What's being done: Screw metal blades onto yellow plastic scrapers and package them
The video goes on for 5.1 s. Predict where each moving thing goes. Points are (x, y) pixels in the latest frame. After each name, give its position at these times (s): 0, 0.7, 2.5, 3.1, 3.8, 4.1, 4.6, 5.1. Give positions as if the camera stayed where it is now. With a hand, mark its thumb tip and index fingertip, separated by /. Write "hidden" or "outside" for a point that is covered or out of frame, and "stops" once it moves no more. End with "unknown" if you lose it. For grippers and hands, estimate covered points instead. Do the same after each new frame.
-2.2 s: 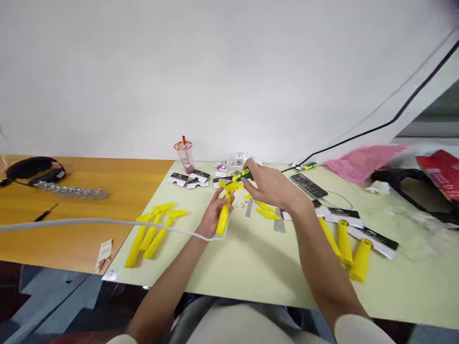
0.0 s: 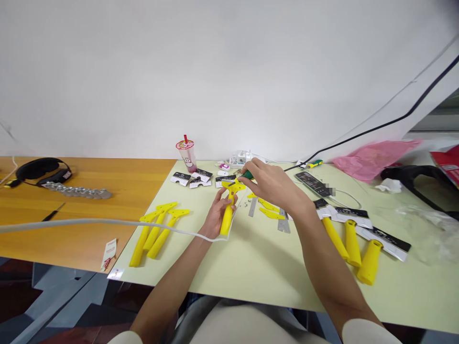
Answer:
yellow plastic scraper: (229, 207) (230, 209) (218, 201) (221, 207) stops
green and yellow screwdriver: (243, 177) (244, 178) hidden (228, 166) (227, 169) (227, 171) (226, 171) (219, 174)
left hand: (233, 200)/(225, 189) (234, 202)/(226, 189) (219, 195)/(215, 181) (227, 191)/(223, 192) (225, 189)/(219, 190) (228, 192)/(220, 190) stops

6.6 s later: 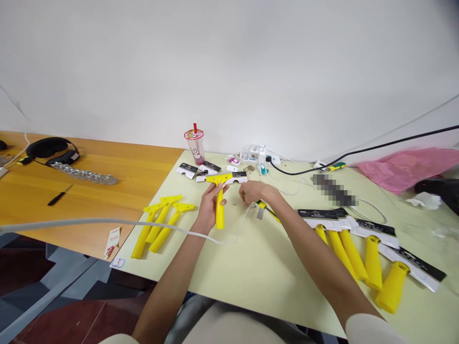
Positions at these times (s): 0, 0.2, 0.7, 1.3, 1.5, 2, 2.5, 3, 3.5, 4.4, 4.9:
yellow plastic scraper: (219, 199) (220, 199) (220, 200) (222, 201) (222, 202) (223, 203) (223, 202) (225, 202) (226, 206) stops
green and yellow screwdriver: (263, 205) (263, 205) (263, 207) (256, 195) (251, 197) (247, 196) (251, 196) (255, 194) (257, 195) stops
left hand: (225, 184)/(220, 185) (225, 185)/(220, 186) (225, 185)/(220, 185) (225, 182)/(228, 179) (224, 182)/(227, 177) (225, 184)/(228, 179) (226, 185)/(228, 181) (228, 185)/(228, 183) (232, 187)/(230, 184) (233, 187)/(236, 186) (234, 187)/(237, 187)
right hand: (248, 207)/(245, 204) (248, 207)/(245, 206) (247, 205)/(246, 203) (238, 176)/(242, 182) (234, 176)/(241, 183) (235, 180)/(237, 179) (237, 180)/(237, 181) (240, 177)/(239, 180) (237, 177)/(241, 183) stops

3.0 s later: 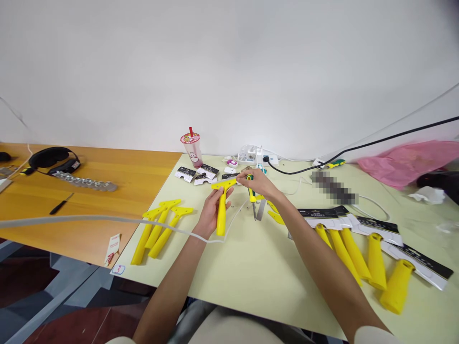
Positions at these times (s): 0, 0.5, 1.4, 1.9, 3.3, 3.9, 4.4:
green and yellow screwdriver: (252, 196) (254, 196) (256, 196) (256, 196) (258, 197) (258, 197) (260, 179)
left hand: (225, 188)/(226, 186) (229, 189)/(227, 186) (230, 189)/(234, 188) (231, 189)/(234, 189) (230, 188)/(229, 189) stops
right hand: (237, 179)/(236, 182) (234, 179)/(238, 185) (236, 179)/(241, 186) (236, 181)/(241, 186) (237, 181)/(243, 186) (237, 181)/(242, 186) (261, 148)/(260, 165)

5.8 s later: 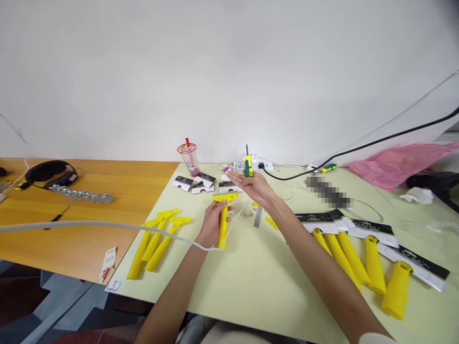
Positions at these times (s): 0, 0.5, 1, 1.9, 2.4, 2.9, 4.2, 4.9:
yellow plastic scraper: (224, 219) (224, 220) (224, 219) (224, 219) (217, 214) (206, 207) (217, 214) (218, 216)
green and yellow screwdriver: (248, 162) (247, 162) (250, 162) (247, 162) (250, 160) (227, 174) (230, 174) (240, 163)
left hand: (230, 199)/(226, 201) (230, 199)/(227, 201) (230, 201)/(226, 204) (230, 201)/(227, 204) (218, 195)/(216, 197) (200, 191)/(200, 191) (219, 195)/(222, 190) (221, 196)/(220, 196)
right hand: (241, 185)/(247, 172) (236, 177)/(245, 172) (239, 174)/(247, 172) (240, 184)/(243, 173) (240, 177)/(247, 175) (220, 185)/(228, 189) (228, 193)/(232, 189) (235, 167)/(240, 178)

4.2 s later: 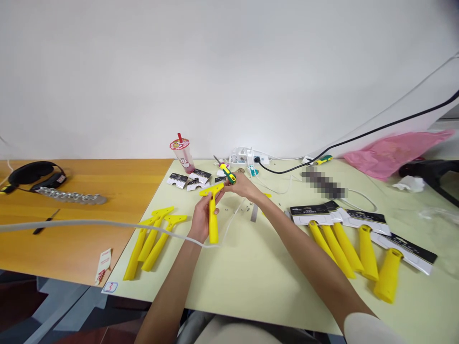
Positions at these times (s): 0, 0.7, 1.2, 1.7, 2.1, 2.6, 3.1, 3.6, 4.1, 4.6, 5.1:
yellow plastic scraper: (213, 211) (214, 213) (215, 213) (216, 215) (218, 217) (216, 218) (215, 216) (206, 209) (195, 205) stops
green and yellow screwdriver: (225, 169) (235, 158) (241, 158) (234, 158) (224, 165) (217, 175) (225, 168) (234, 161) (214, 172) (214, 170) (213, 167)
left hand: (214, 191)/(217, 187) (216, 193)/(216, 193) (218, 193)/(218, 193) (221, 194)/(220, 196) (222, 195)/(222, 195) (218, 195)/(220, 193) (217, 194)/(220, 192) (204, 191)/(205, 190) (189, 189)/(189, 189) stops
right hand: (223, 189)/(227, 185) (230, 162)/(235, 174) (235, 173)/(241, 164) (226, 174)/(231, 170) (217, 183)/(221, 176) (213, 191)/(214, 182) unknown

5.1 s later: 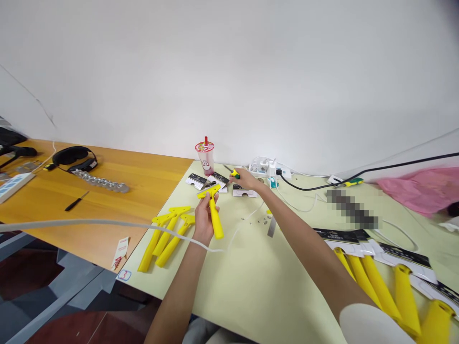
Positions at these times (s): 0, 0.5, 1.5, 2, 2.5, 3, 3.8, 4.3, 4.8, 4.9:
yellow plastic scraper: (214, 209) (234, 221) (236, 222) (236, 222) (235, 222) (235, 223) stops
green and yellow screwdriver: (233, 173) (297, 173) (303, 196) (308, 206) (273, 206) (254, 207) (252, 204) (249, 194) (273, 192) (275, 195)
left hand: (210, 193)/(211, 193) (240, 199)/(238, 201) (242, 202)/(240, 204) (243, 202)/(240, 204) (242, 202)/(241, 203) (242, 203)/(240, 206) (244, 206)/(242, 208) (239, 202)/(240, 202) (243, 204)/(242, 204) (245, 205)/(244, 206)
right hand: (227, 178)/(228, 176) (265, 174)/(261, 173) (275, 174)/(271, 175) (283, 176)/(281, 173) unknown

